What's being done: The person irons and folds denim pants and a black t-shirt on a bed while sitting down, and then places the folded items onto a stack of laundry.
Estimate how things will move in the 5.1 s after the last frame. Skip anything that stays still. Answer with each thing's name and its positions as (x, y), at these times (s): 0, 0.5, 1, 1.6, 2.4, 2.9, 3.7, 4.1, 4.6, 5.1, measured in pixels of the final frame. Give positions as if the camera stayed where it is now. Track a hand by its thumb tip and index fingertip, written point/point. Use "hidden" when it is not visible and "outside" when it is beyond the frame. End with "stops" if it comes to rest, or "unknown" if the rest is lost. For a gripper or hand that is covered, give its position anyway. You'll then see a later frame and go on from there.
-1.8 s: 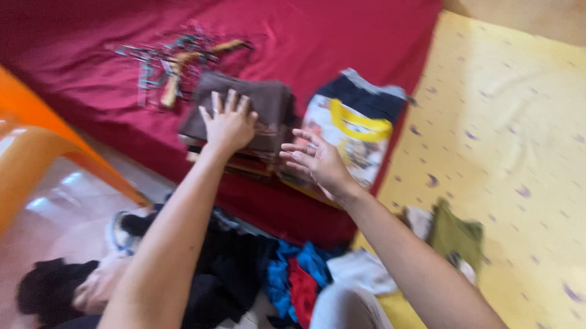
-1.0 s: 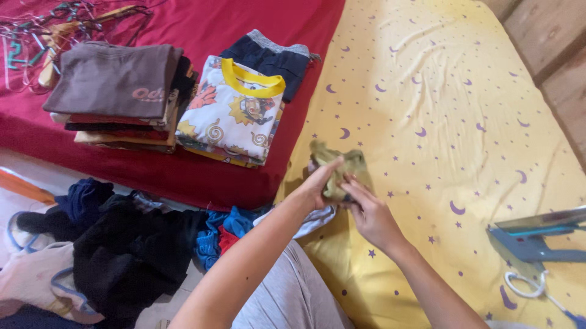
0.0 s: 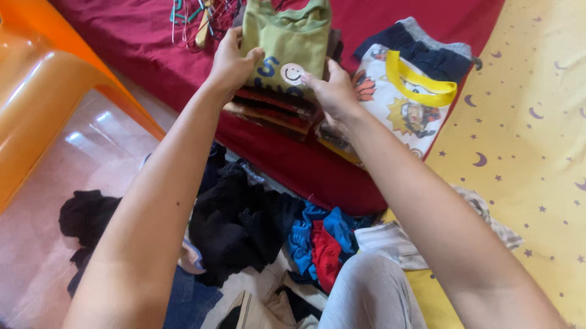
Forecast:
blue denim pants: (183, 297) (183, 297) (183, 297) (183, 297) (138, 282) (144, 300) outside outside outside outside
bright blue garment: (316, 236) (316, 236) (333, 230) (324, 257) (318, 248) (319, 265) (292, 273) stops
left hand: (263, 50)/(249, 29) (274, 166)/(263, 158) (312, 253)/(312, 219) (367, 212)/(369, 187) (182, 199)/(134, 210) (235, 152)/(208, 139) outside/(530, 164) outside outside outside
right hand: (301, 75)/(312, 55) (336, 163)/(327, 154) (357, 242)/(354, 236) (340, 219)/(341, 203) (336, 234)/(354, 226) (340, 228)/(343, 199) outside outside outside outside

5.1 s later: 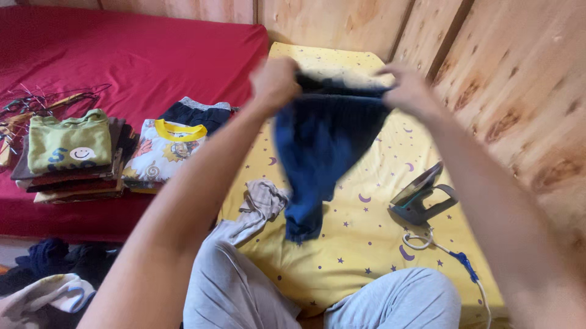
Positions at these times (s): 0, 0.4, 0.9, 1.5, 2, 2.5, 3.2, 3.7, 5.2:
blue denim pants: (322, 142) (340, 95) (342, 156) (317, 121) (356, 110) (320, 200) (334, 188) (324, 197) (311, 208)
grey and white striped cloth: (255, 208) (255, 208) (255, 208) (255, 208) (255, 208) (250, 226) (248, 208) (283, 301) (283, 301)
left hand: (293, 83)/(300, 73) (285, 64)/(309, 55) (291, 70)/(295, 66) (282, 35)/(283, 19) (313, 42)/(320, 35) (263, 211)/(258, 188) (275, 161)/(275, 165) (298, 214)/(285, 211) (243, 203)/(233, 190)
right hand: (391, 100)/(376, 72) (420, 67)/(406, 56) (379, 69)/(383, 54) (402, 75)/(391, 71) (418, 82)/(421, 69) (311, 256)/(296, 229) (266, 211)/(256, 199) (344, 212)/(345, 213) (395, 221)/(404, 223)

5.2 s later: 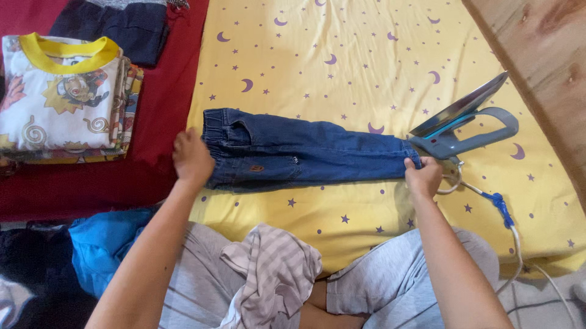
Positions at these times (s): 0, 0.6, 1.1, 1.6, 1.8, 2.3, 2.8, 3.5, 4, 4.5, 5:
blue denim pants: (302, 154) (293, 152) (285, 147) (289, 149) (276, 143) (285, 151) (285, 151) (285, 151) (271, 148) stops
grey and teal clothes iron: (462, 122) (462, 122) (462, 122) (462, 122) (462, 122) (462, 122) (462, 122) (377, 119) (319, 162) (301, 165) (315, 164)
left hand: (211, 150)/(194, 133) (281, 153)/(265, 127) (332, 137)/(322, 133) (265, 126)/(257, 108) (316, 162)/(297, 134) (339, 162)/(330, 136) (397, 188)/(384, 154) (267, 180)/(253, 150) (247, 153)/(240, 149) (239, 159)/(230, 158) (249, 157)/(241, 157)
right hand: (407, 159)/(418, 162) (391, 153)/(409, 148) (402, 108)/(396, 100) (380, 162)/(394, 164) (383, 165)/(395, 166) (377, 158)/(374, 154) (423, 168)/(430, 162) (386, 114)/(389, 103) (320, 153)/(317, 148) (312, 157)/(304, 148) (325, 152)/(319, 146)

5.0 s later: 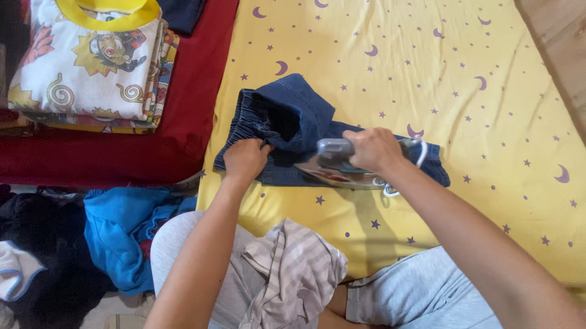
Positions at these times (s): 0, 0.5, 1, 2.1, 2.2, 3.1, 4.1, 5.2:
blue denim pants: (298, 139) (310, 142) (310, 142) (307, 156) (304, 156) (295, 154) (305, 151) (312, 151)
grey and teal clothes iron: (348, 163) (404, 164) (438, 160) (383, 143) (379, 144) (362, 132) (432, 153) (378, 145)
left hand: (271, 147)/(262, 146) (280, 147)/(285, 127) (332, 182)/(334, 161) (313, 115)/(312, 98) (311, 116)/(304, 103) (246, 109)/(225, 109) (246, 110)/(224, 97) (263, 109)/(260, 132)
right hand: (356, 151)/(350, 143) (406, 161)/(406, 152) (443, 155)/(443, 146) (379, 145)/(373, 140) (377, 146)/(372, 144) (353, 135)/(349, 130) (428, 148)/(428, 140) (370, 140)/(373, 133)

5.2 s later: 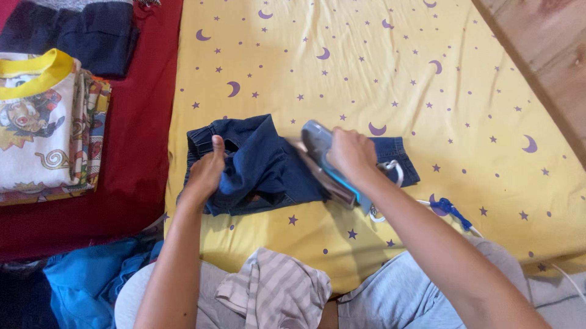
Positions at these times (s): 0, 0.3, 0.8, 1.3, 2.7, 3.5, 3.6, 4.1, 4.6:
blue denim pants: (279, 169) (283, 171) (283, 168) (282, 169) (273, 163) (295, 163) (292, 163) (288, 160) (293, 161)
grey and teal clothes iron: (328, 166) (405, 161) (495, 121) (488, 127) stops
left hand: (217, 138)/(224, 158) (211, 139)/(223, 159) (202, 132)/(225, 159) (306, 136)/(291, 127) (178, 98)/(157, 70) (197, 166)/(170, 164) (192, 165)/(168, 167) (182, 155)/(172, 157) (192, 157)/(181, 160)
right hand: (334, 151)/(337, 143) (414, 143)/(419, 137) (510, 118)/(515, 123) (468, 151)/(504, 159) (399, 153)/(404, 131) (419, 184)/(410, 152) (419, 169)/(418, 154) (407, 178)/(417, 160) (415, 161)/(424, 163)

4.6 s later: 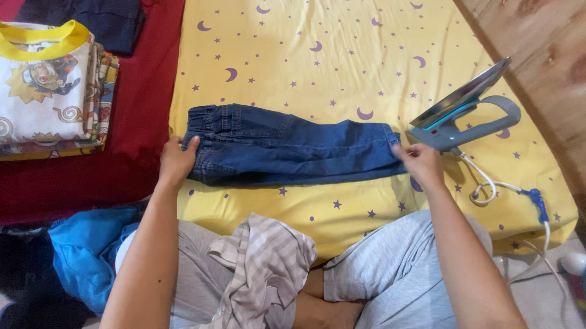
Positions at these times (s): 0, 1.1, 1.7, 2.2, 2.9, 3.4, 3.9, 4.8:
grey and teal clothes iron: (463, 111) (463, 111) (463, 111) (463, 111) (463, 111) (463, 111) (406, 113) (371, 155)
left hand: (196, 138)/(185, 141) (275, 171)/(277, 153) (313, 198)/(317, 191) (272, 121)/(271, 120) (337, 175)/(319, 142) (313, 165)/(301, 141) (307, 144)/(294, 124) (279, 162)/(265, 134)
right hand: (401, 149)/(410, 151) (407, 154)/(412, 156) (340, 199)/(335, 166) (367, 136)/(366, 134) (352, 152)/(366, 134) (459, 153)/(497, 145) (416, 105)/(425, 92) (376, 149)/(379, 141)

